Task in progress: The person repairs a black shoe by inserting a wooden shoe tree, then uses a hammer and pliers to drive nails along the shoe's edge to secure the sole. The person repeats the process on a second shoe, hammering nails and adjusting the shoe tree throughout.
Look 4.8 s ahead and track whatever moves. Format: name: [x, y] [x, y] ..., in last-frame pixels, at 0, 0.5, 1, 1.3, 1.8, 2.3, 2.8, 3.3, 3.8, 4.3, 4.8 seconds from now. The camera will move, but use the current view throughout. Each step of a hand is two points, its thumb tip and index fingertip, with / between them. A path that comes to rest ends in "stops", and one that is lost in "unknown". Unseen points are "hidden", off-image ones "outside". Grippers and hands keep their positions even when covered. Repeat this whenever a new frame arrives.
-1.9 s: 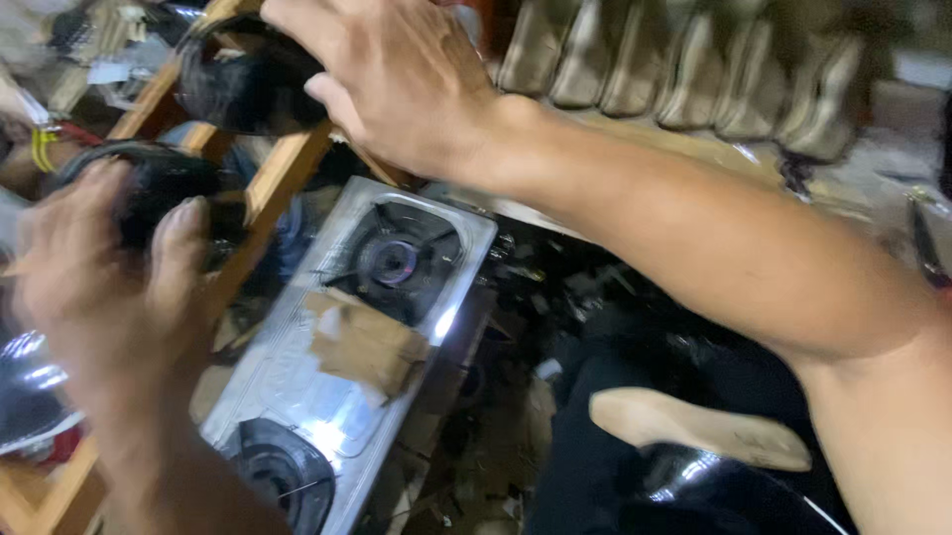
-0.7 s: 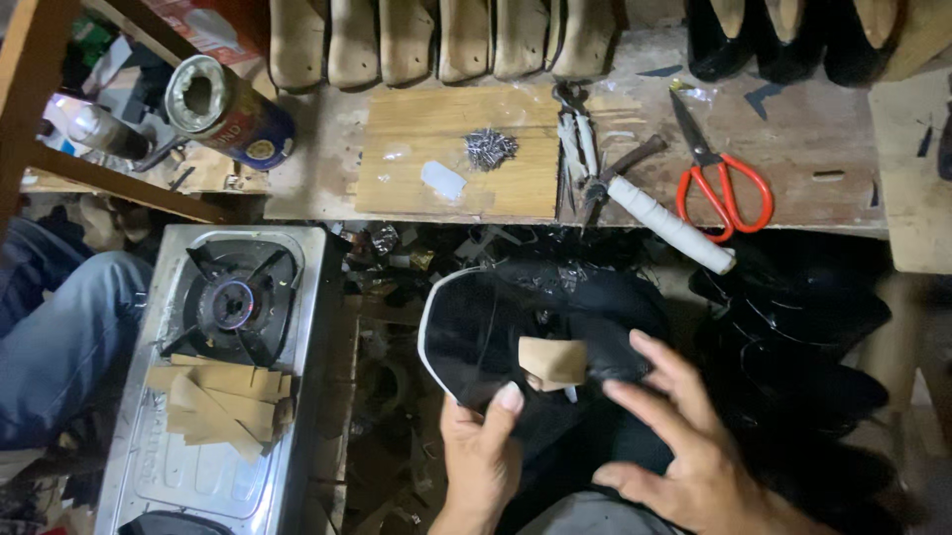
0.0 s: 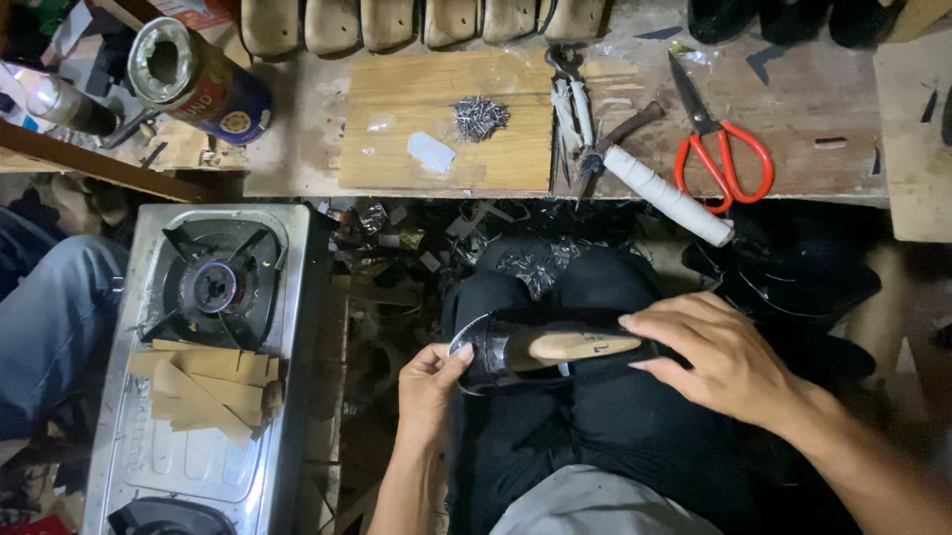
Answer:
glossy black shoe upper: [498, 351] [506, 335] [497, 329] [494, 328] [488, 352] [498, 359] [515, 347] [555, 343] [551, 388] [540, 376] [520, 360]
wooden shoe last: [573, 346] [575, 341] [566, 330] [563, 329] [564, 359] [578, 367] [597, 315] [579, 281] [566, 398] [560, 376] [552, 366]
pliers with white-wrapped handles: [570, 101] [570, 101] [570, 101] [570, 101] [570, 101] [570, 101] [570, 101] [570, 101] [570, 101] [570, 101] [577, 58]
left hand: [467, 347]/[467, 350] [473, 358]/[475, 346] [462, 335]/[466, 338] [461, 333]/[464, 339] [453, 364]/[455, 364] [469, 370]/[470, 373] [488, 358]/[490, 358] [523, 383]/[503, 358] [548, 369]/[552, 339] [539, 345]/[538, 321] [532, 334]/[530, 310]
right hand: [642, 369]/[630, 322] [648, 356]/[640, 323] [643, 339]/[633, 307] [646, 335]/[632, 303] [648, 357]/[635, 321] [672, 361]/[658, 333] [563, 391]/[563, 365] [576, 360]/[578, 327] [565, 374]/[557, 346] [577, 166]/[589, 146] [583, 91]/[590, 45]

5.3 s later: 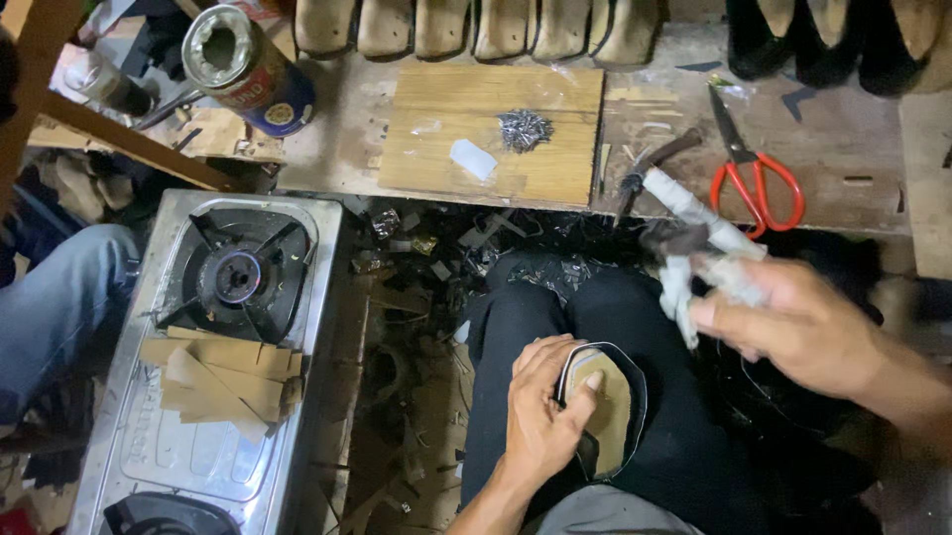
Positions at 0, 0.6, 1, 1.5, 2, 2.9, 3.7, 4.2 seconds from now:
glossy black shoe upper: [599, 404] [647, 433] [659, 443] [660, 435] [603, 381] [645, 425] [634, 402] [631, 393]
wooden shoe last: [604, 404] [658, 440] [647, 431] [634, 421] [621, 412] hidden hidden [631, 421]
pliers with white-wrapped handles: [696, 275] [731, 437] [742, 443] [738, 425] [661, 389] [720, 443] [695, 420] [678, 411]
left hand: [595, 382]/[583, 350] [660, 439]/[647, 393] [672, 455]/[664, 406] [671, 447]/[664, 400] [614, 387]/[605, 346] [651, 432]/[646, 385] [639, 410]/[637, 367] [617, 390]/[627, 354]
right hand: [702, 317]/[696, 313] [757, 474]/[745, 461] [785, 463]/[764, 470] [754, 438]/[775, 454] [663, 410]/[674, 404] [726, 466]/[722, 472] [681, 428]/[688, 425] [671, 423]/[672, 416]

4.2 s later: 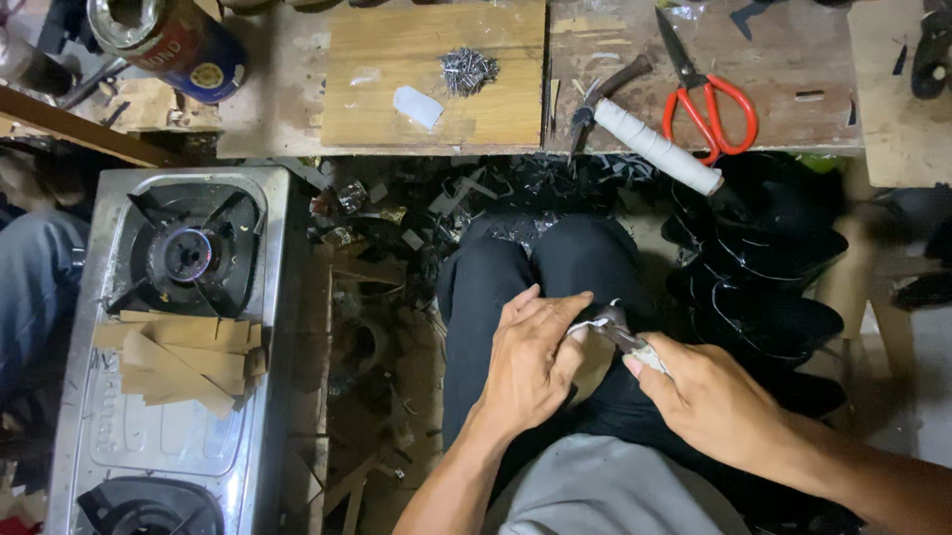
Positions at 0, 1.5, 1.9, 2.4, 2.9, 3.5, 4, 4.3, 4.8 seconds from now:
glossy black shoe upper: [592, 336] [566, 342] [564, 355] [560, 338] [552, 333] [562, 312] [564, 323] [568, 332] [576, 357]
wooden shoe last: [593, 364] [574, 377] [567, 375] [562, 350] [552, 344] [612, 293] [578, 400] [582, 410] [590, 436]
pliers with white-wrapped handles: [640, 349] [611, 360] [583, 334] [693, 406] [596, 347] [619, 378] [641, 406] [655, 425] [655, 425]
left hand: [578, 334]/[586, 298] [549, 325]/[552, 297] [539, 342]/[552, 291] [533, 327]/[542, 283] [523, 324]/[535, 275] [463, 280]/[466, 236] [535, 361]/[546, 337] [527, 360]/[528, 354] [525, 364]/[565, 353]
right hand: [635, 363]/[637, 357] [609, 369]/[605, 373] [578, 344]/[593, 342] [617, 367]/[608, 338] [592, 359]/[606, 363] [623, 362]/[618, 333] [628, 338]/[608, 330] [630, 349]/[623, 340] [640, 358]/[623, 357]

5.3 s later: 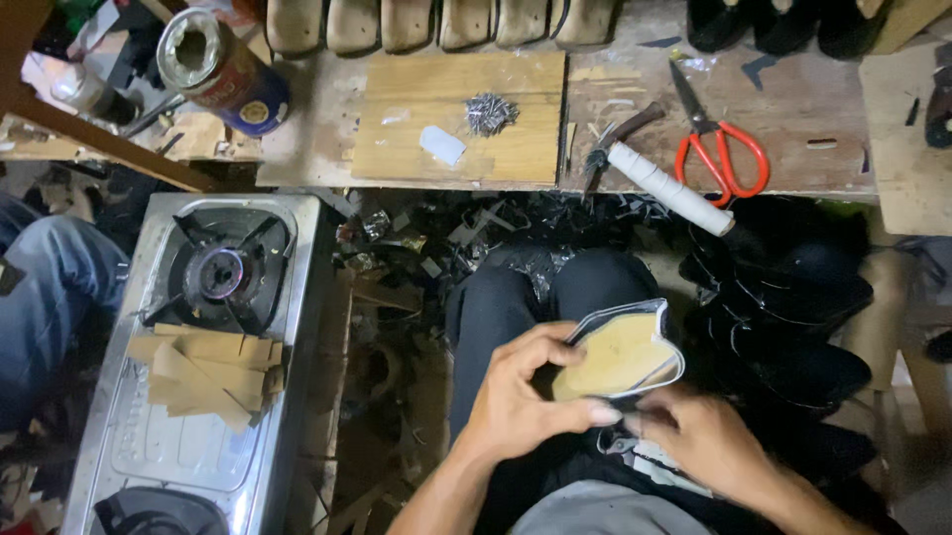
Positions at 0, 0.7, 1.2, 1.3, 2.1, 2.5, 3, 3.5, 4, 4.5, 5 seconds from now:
glossy black shoe upper: [613, 364] [601, 342] [593, 323] [595, 324] [605, 332] [603, 330] [521, 365] [554, 326] [584, 343] [563, 324] [559, 309]
wooden shoe last: [610, 358] [581, 349] [565, 337] [567, 337] [575, 346] [579, 341] [531, 331] [553, 294] [559, 314] [548, 295] [538, 289]
pliers with white-wrapped handles: [652, 455] [645, 354] [637, 332] [637, 336] [646, 354] [693, 343] [698, 366] [568, 398] [592, 422] [563, 384] [560, 389]
left hand: [593, 422]/[572, 371] [609, 378]/[596, 348] [605, 360]/[587, 329] [604, 361]/[589, 327] [612, 371]/[599, 343] [603, 364]/[597, 338] [645, 347]/[630, 321] [508, 367]/[501, 331] [526, 408]/[531, 381] [507, 369]/[506, 340] [520, 352]/[513, 321]
right hand: [632, 426]/[634, 403] [652, 373]/[639, 361] [631, 341]/[633, 329] [636, 343]/[641, 334] [649, 359]/[641, 360] [669, 340]/[654, 344] [693, 367]/[682, 350] [569, 412]/[553, 403] [591, 436]/[582, 413] [561, 390]/[566, 382] [564, 405]/[562, 376]

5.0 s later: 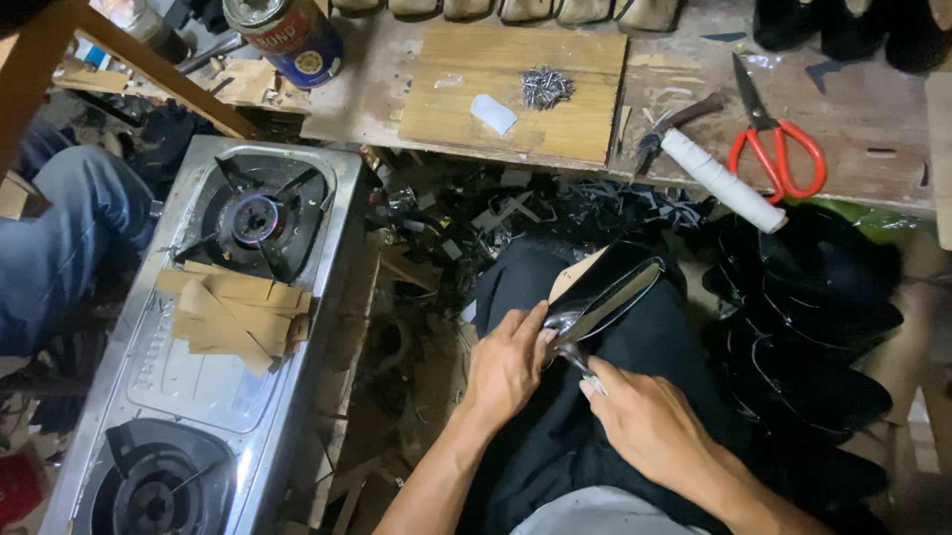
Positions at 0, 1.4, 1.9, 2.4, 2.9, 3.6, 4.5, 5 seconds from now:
glossy black shoe upper: [595, 297] [274, 214] [311, 277] [595, 358] [659, 354] [647, 372] [646, 371] [655, 376]
wooden shoe last: [576, 275] [278, 169] [317, 221] [602, 373] [621, 388] [645, 406] [646, 405] [657, 408]
pliers with white-wrapped handles: [589, 377] [340, 143] [404, 182] [693, 351] [692, 362] [693, 368] [693, 359] [710, 341]
left hand: [551, 336]/[546, 304] [454, 352]/[438, 323] [316, 341]/[314, 298] [607, 352]/[584, 302] [670, 372]/[656, 317] [650, 350]/[655, 308] [652, 344]/[654, 304] [656, 353]/[669, 313]
right hand: [592, 394]/[591, 365] [307, 180]/[318, 149] [379, 221]/[372, 183] [678, 368]/[676, 372] [732, 388]/[689, 349] [706, 390]/[693, 342] [709, 387]/[692, 331] [686, 347]/[700, 301]

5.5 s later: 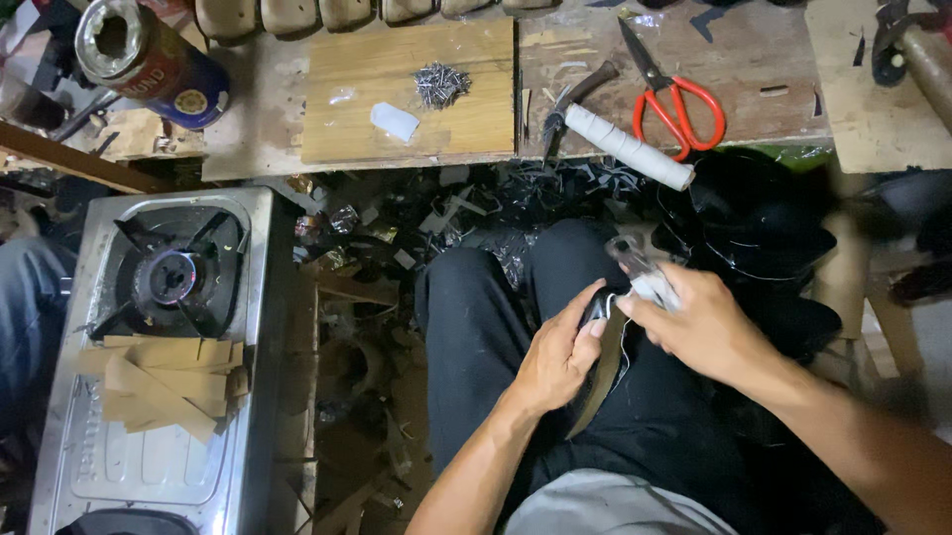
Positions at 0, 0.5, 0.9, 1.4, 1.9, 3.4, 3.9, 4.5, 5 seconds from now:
glossy black shoe upper: [598, 345] [620, 332] [613, 325] [618, 314] [617, 315] [625, 318] [619, 320] [611, 319] [603, 324]
wooden shoe last: [604, 372] [607, 392] [607, 380] hidden hidden hidden hidden hidden [602, 362]
pliers with white-wrapped handles: [649, 282] [671, 332] [660, 306] [666, 320] [663, 328] [655, 335] [649, 343] [637, 342] [624, 340]
left hand: [597, 325]/[597, 282] [622, 331]/[612, 283] [618, 323]/[608, 279] [616, 314]/[609, 280] [610, 312]/[605, 283] [621, 320]/[616, 288] [613, 314]/[610, 284] [605, 318]/[600, 287] [587, 321]/[594, 287]
right hand: [632, 306]/[641, 305] [698, 358]/[656, 321] [697, 325]/[649, 295] [687, 344]/[641, 300] [668, 349]/[644, 300] [670, 362]/[659, 312] [657, 359]/[647, 307] [642, 362]/[641, 316] [630, 359]/[638, 325]

